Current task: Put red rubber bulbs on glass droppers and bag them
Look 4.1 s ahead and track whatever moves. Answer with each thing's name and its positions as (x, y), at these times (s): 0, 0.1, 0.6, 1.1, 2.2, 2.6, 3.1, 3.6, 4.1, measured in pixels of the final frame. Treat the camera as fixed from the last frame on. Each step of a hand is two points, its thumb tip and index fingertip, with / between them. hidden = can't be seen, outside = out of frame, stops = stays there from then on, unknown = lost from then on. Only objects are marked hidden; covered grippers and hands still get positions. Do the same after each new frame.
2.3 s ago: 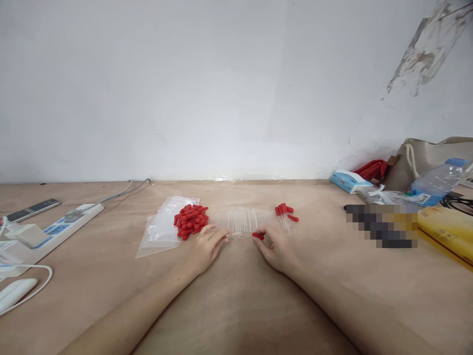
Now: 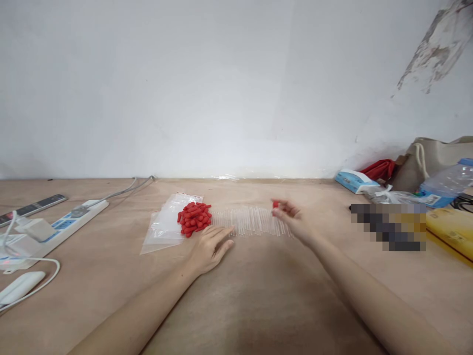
red rubber bulb: (276, 204) (292, 195) (290, 208) stops
clear glass dropper tube: (279, 219) (293, 214) (294, 223) (296, 226) stops
red rubber bulb: (297, 217) (297, 217) hidden hidden (253, 240) (258, 236) (256, 238) (255, 241) (255, 243)
clear glass dropper tube: hidden hidden hidden hidden hidden (235, 224) (243, 237) (245, 241) (246, 244)
left hand: (232, 243)/(238, 229) (231, 242)/(238, 231) (233, 243)/(239, 237) (231, 242)/(236, 237) (240, 216)/(233, 218) (236, 218)/(236, 219) (236, 242)/(243, 239) (236, 244)/(245, 244) (234, 246)/(246, 246)
right hand: (276, 210)/(274, 203) (292, 198)/(291, 194) (291, 207)/(294, 210) (296, 218)/(298, 216) (261, 242)/(252, 240) (259, 239)/(255, 237) (258, 241)/(250, 238) (256, 243)/(251, 242) (255, 247)/(249, 246)

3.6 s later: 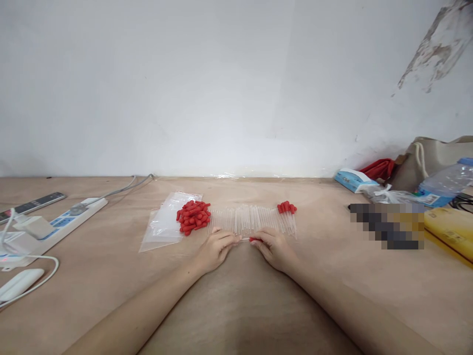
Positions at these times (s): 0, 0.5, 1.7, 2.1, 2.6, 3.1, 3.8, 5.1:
red rubber bulb: (253, 240) (253, 242) (308, 202) (300, 209) (294, 209) (292, 209) (293, 208) hidden
clear glass dropper tube: (244, 240) (244, 243) (305, 224) (299, 224) (295, 224) (294, 223) (297, 224) hidden
red rubber bulb: hidden hidden hidden hidden (297, 218) (299, 213) (301, 206) (281, 213)
left hand: (235, 243)/(244, 242) (233, 244)/(245, 245) (236, 240)/(241, 234) (235, 241)/(240, 238) (235, 241)/(238, 241) (234, 240)/(237, 239) (234, 240)/(238, 237) (238, 221)/(232, 221)
right hand: (255, 241)/(249, 240) (253, 246)/(247, 245) (301, 201)/(304, 199) (297, 209)/(296, 209) (297, 210)/(298, 206) (296, 208)/(293, 207) (306, 202)/(302, 204) (278, 215)/(275, 214)

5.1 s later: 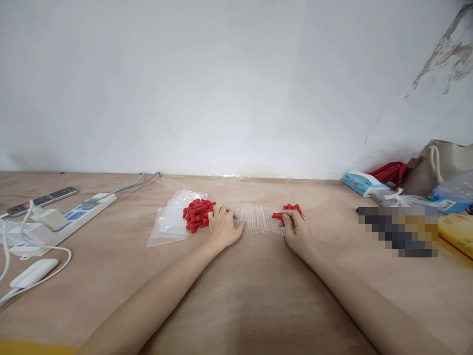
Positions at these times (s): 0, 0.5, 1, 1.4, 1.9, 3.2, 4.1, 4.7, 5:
red rubber bulb: (287, 214) (270, 227) (265, 232) (264, 234) (263, 238) (263, 241) (295, 212) hidden hidden
clear glass dropper tube: hidden (242, 225) (248, 233) (252, 235) (252, 238) (252, 240) (307, 234) hidden hidden
left hand: (243, 221)/(237, 221) (240, 215)/(234, 218) (236, 236)/(234, 239) (231, 236)/(246, 234) (233, 240)/(249, 235) (235, 243)/(253, 239) (244, 244)/(250, 232) (235, 227)/(232, 224) (248, 212)/(240, 213)
right hand: (284, 216)/(280, 214) (268, 229)/(270, 226) (264, 236)/(258, 233) (264, 237)/(258, 237) (262, 241)/(258, 242) (259, 244)/(253, 243) (295, 205)/(298, 203) (277, 218)/(277, 218) (280, 216)/(280, 215)

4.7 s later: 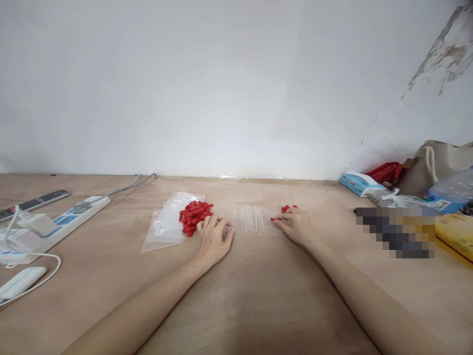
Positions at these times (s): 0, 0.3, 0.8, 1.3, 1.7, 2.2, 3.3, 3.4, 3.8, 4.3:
red rubber bulb: (275, 219) (278, 217) (277, 219) (256, 237) (254, 242) (255, 245) (257, 245) (264, 233) (289, 194) (295, 208)
clear glass dropper tube: hidden hidden (245, 221) (238, 240) (242, 242) (243, 245) (245, 246) (244, 242) (286, 214) (297, 225)
left hand: (233, 229)/(230, 227) (247, 214)/(238, 215) (244, 211)/(238, 213) (231, 241)/(235, 242) (234, 244)/(238, 245) (236, 247)/(241, 252) (238, 248)/(242, 249) (239, 247)/(243, 248) (241, 253)/(247, 242) (241, 252)/(246, 251)
right hand: (276, 220)/(276, 219) (278, 218)/(279, 217) (277, 221)/(277, 221) (257, 240)/(250, 237) (253, 245)/(248, 243) (253, 248)/(249, 250) (254, 247)/(249, 246) (254, 243)/(249, 238) (286, 202)/(284, 195) (293, 209)/(294, 204)

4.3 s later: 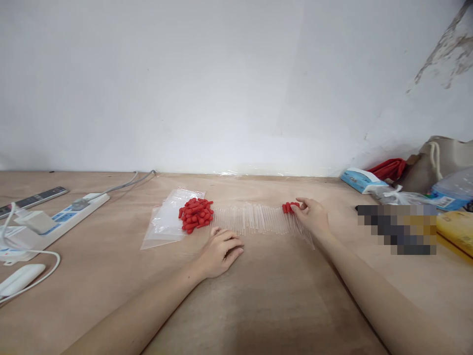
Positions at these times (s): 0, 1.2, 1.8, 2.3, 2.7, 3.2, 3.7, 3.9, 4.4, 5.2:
red rubber bulb: hidden hidden hidden hidden hidden (187, 201) (236, 234) (237, 234) (236, 234) (239, 244)
clear glass dropper tube: hidden hidden hidden (276, 219) (268, 221) (260, 223) (250, 233) (249, 235) (247, 235) (248, 243)
left hand: (241, 249)/(246, 248) (240, 249)/(245, 248) (235, 240)/(238, 238) (195, 206)/(197, 202) (195, 208)/(197, 206) (196, 201)/(196, 198) (238, 238)/(243, 234) (240, 238)/(244, 234) (238, 237)/(241, 234) (242, 245)/(243, 246)
right hand: (294, 206)/(295, 201) (287, 216)/(288, 221) (286, 218)/(286, 216) (277, 217)/(274, 215) (270, 224)/(263, 219) (268, 227)/(265, 228) (262, 237)/(254, 234) (261, 239)/(253, 236) (259, 240)/(252, 237) (260, 244)/(252, 244)

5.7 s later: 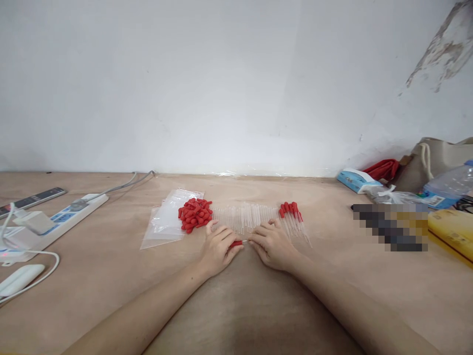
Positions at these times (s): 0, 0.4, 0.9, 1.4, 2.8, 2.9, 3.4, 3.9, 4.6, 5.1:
red rubber bulb: (236, 243) (293, 207) (290, 208) hidden hidden hidden hidden hidden hidden hidden
clear glass dropper tube: (246, 242) (291, 225) (290, 228) hidden hidden hidden hidden hidden hidden hidden
red rubber bulb: hidden hidden hidden hidden hidden (194, 203) (239, 250) (238, 239) (235, 235) (239, 244)
clear glass dropper tube: hidden hidden hidden hidden (265, 224) (264, 224) (257, 223) (252, 227) (248, 235) (248, 242)
left hand: (241, 244)/(241, 243) (234, 240)/(237, 228) (234, 240)/(238, 233) (235, 239)/(237, 235) (193, 203)/(191, 207) (201, 207)/(200, 210) (239, 252)/(246, 245) (237, 246)/(236, 242) (240, 241)/(235, 238) (240, 244)/(244, 245)
right hand: (254, 243)/(249, 245) (291, 212)/(290, 212) (284, 216)/(287, 220) (280, 217)/(284, 227) (265, 227)/(267, 233) (266, 226)/(266, 231) (265, 228)/(258, 228) (262, 232)/(259, 233) (258, 240)/(254, 240) (259, 240)/(253, 243)

